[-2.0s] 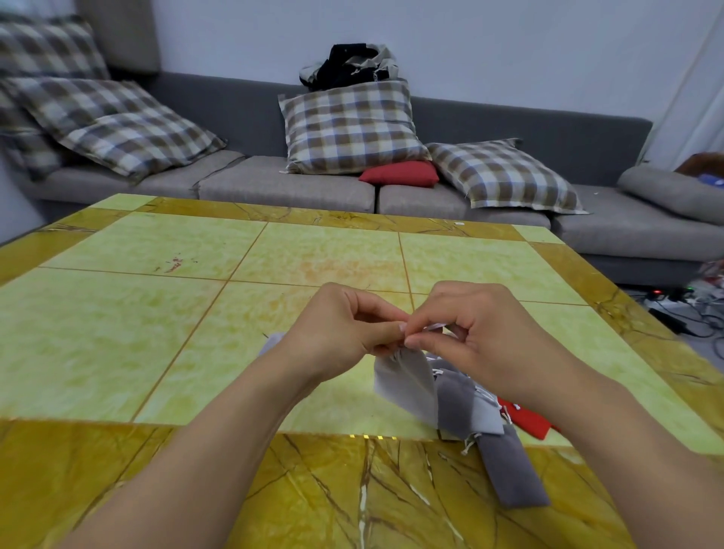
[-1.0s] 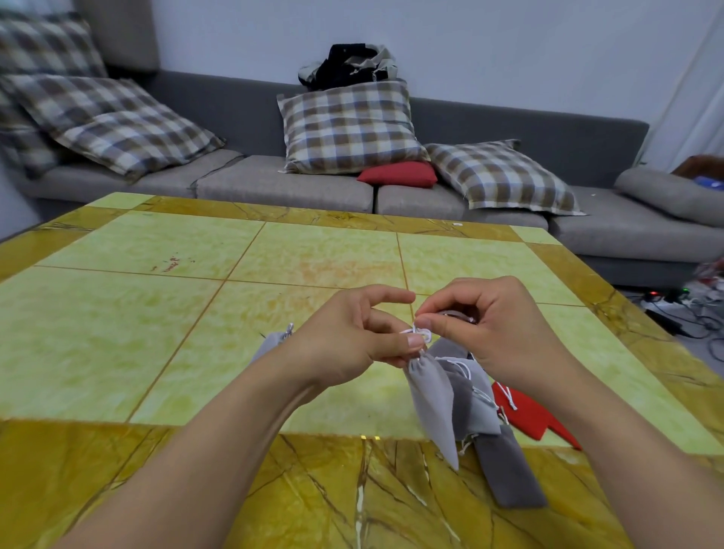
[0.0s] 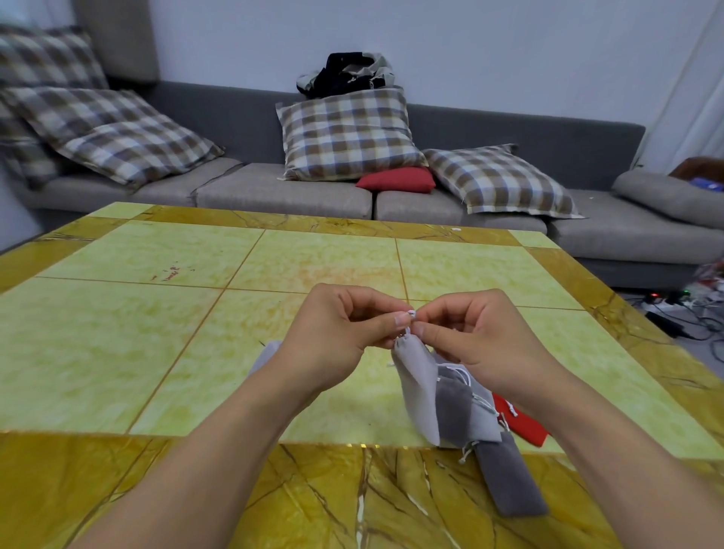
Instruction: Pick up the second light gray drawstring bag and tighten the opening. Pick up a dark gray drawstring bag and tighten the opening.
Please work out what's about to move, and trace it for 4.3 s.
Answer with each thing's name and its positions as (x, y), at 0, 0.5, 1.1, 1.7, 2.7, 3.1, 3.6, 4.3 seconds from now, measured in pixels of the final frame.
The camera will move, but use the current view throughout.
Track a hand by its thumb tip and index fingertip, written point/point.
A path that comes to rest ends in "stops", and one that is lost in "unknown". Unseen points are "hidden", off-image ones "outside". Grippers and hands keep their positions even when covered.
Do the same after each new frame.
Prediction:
light gray drawstring bag: (416, 383) (387, 374) (399, 367) (405, 369) (406, 336) (408, 333) (316, 328) (263, 354)
left hand: (405, 320)/(409, 314) (402, 306)/(405, 305) (396, 304)/(409, 293) (403, 306)/(406, 293) (377, 287)/(391, 289) (379, 285)/(388, 288) (324, 331)/(300, 333) (418, 377)/(401, 310)
right hand: (413, 329)/(406, 328) (408, 317)/(399, 322) (406, 323)/(389, 328) (409, 307)/(395, 322) (431, 293)/(428, 303) (433, 289)/(424, 300) (421, 322)/(426, 324) (453, 396)/(436, 333)

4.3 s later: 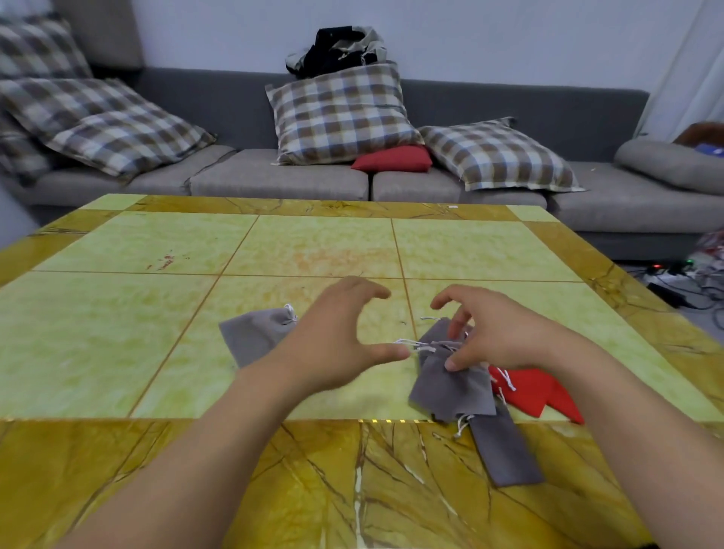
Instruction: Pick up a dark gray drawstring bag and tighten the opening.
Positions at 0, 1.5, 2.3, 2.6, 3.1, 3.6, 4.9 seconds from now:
light gray drawstring bag: (256, 335) (264, 335) (221, 327) stops
dark gray drawstring bag: (439, 387) (377, 323) (381, 303) (382, 295) (392, 310) (392, 312) (378, 325)
left hand: (411, 351)/(393, 286) (258, 344)/(255, 323) (414, 290)/(404, 287) (410, 309)/(415, 270) (390, 272)/(395, 282) (388, 279)/(374, 309) (383, 273)/(386, 259)
right hand: (448, 370)/(430, 309) (427, 256)/(437, 289) (428, 258)/(438, 286) (430, 263)/(439, 287) (436, 247)/(446, 276) (434, 244)/(445, 276) (407, 270)/(423, 212)

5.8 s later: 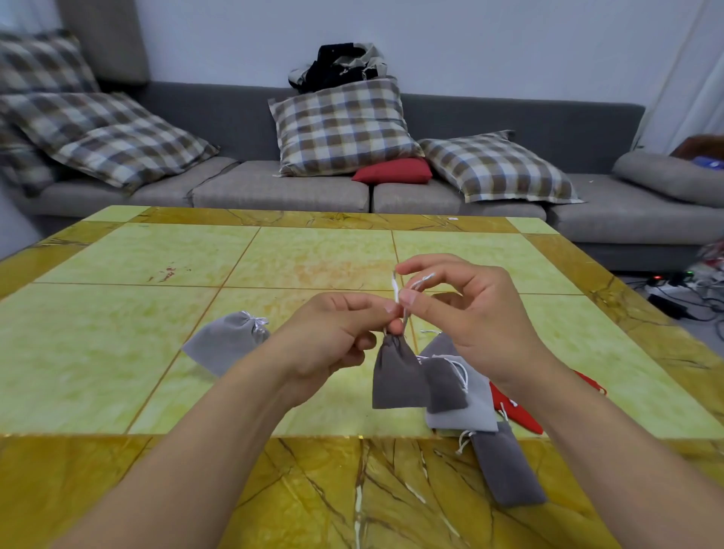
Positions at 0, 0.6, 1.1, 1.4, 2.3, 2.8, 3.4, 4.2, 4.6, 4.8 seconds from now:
dark gray drawstring bag: (398, 374) (403, 375) (381, 342) (389, 350) (385, 348) (397, 356) (406, 362) (405, 357) (403, 356) (411, 340)
left hand: (397, 312)/(409, 323) (404, 311)/(414, 330) (394, 310)/(398, 307) (393, 317)/(391, 303) (383, 307)/(387, 298) (398, 294)/(395, 289) (397, 311)/(387, 300) (394, 318)/(394, 303) (392, 315)/(389, 298) (383, 309)/(387, 305)
right hand: (403, 298)/(407, 302) (414, 300)/(397, 296) (392, 332)/(390, 296) (388, 334)/(390, 323) (394, 314)/(392, 317) (403, 312)/(381, 309) (398, 315)/(395, 317) (400, 304)/(402, 304) (406, 305)/(408, 320) (417, 284)/(404, 306)

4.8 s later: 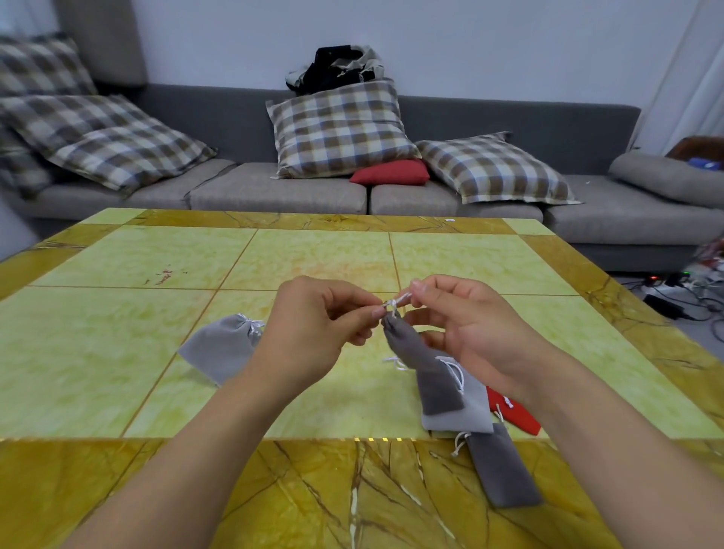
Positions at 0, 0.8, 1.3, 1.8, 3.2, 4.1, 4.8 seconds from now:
dark gray drawstring bag: (406, 342) (386, 338) (388, 347) (403, 365) (359, 347) (386, 378) (382, 389)
left hand: (378, 311)/(382, 307) (380, 293)/(387, 315) (374, 296)/(392, 301) (388, 324)/(400, 319) (378, 291)/(377, 277) (385, 330)/(388, 310) (395, 342)/(395, 317)
right hand: (412, 286)/(399, 308) (397, 304)/(396, 311) (401, 314)/(404, 320) (399, 317)/(394, 307) (387, 313)/(383, 307) (388, 326)/(384, 323) (397, 335)/(395, 324)

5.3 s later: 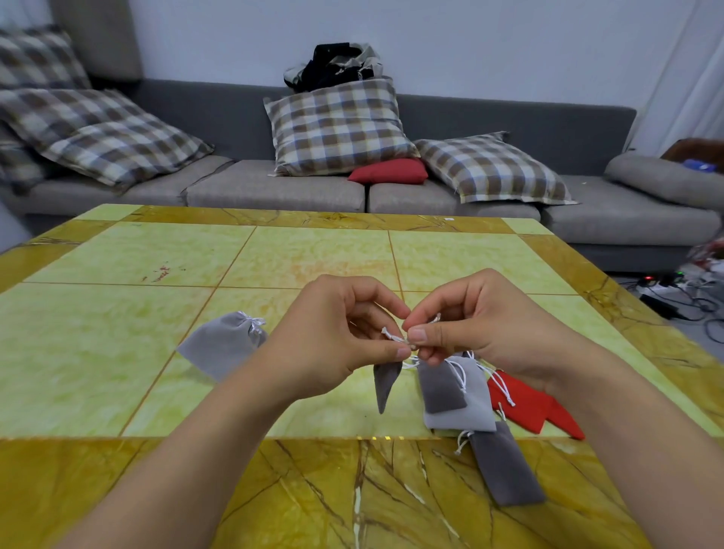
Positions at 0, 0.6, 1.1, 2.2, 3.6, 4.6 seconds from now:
dark gray drawstring bag: (386, 381) (407, 357) (405, 332) (419, 344) (417, 353) (399, 320)
left hand: (410, 351)/(407, 319) (411, 312)/(407, 291) (394, 290)/(394, 283) (396, 294)/(406, 282) (405, 304)/(414, 301) (373, 276)/(383, 276)
right hand: (410, 339)/(407, 331) (413, 299)/(403, 307) (406, 296)/(395, 294) (411, 299)/(390, 313) (419, 304)/(424, 307) (414, 276)/(406, 283)

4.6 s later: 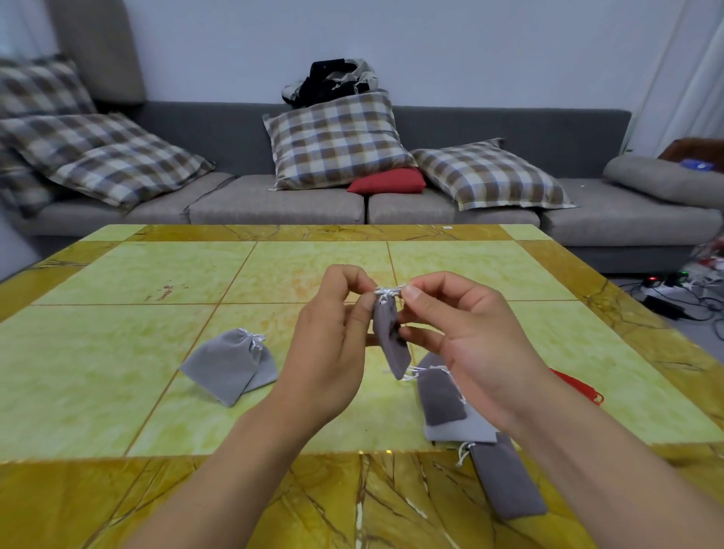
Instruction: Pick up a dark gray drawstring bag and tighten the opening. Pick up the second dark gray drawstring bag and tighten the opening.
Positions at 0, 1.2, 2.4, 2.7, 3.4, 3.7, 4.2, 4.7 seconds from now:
dark gray drawstring bag: (390, 336) (254, 375) stops
dark gray drawstring bag: (440, 397) (440, 396) (390, 350) (382, 345) (385, 294) (395, 334) (390, 343) (425, 356)
left hand: (367, 292)/(376, 292) (375, 363)/(351, 338) (374, 334)/(379, 327) (352, 317)/(358, 317) (310, 255)/(317, 278) (346, 264)/(351, 287) (384, 292)/(399, 282) (392, 307)/(404, 310)
right hand: (406, 291)/(399, 298) (432, 385)/(438, 373) (409, 346)/(400, 353) (429, 319)/(425, 337) (459, 255)/(458, 273) (453, 255)/(463, 293) (408, 301)/(390, 304) (408, 289)/(410, 251)

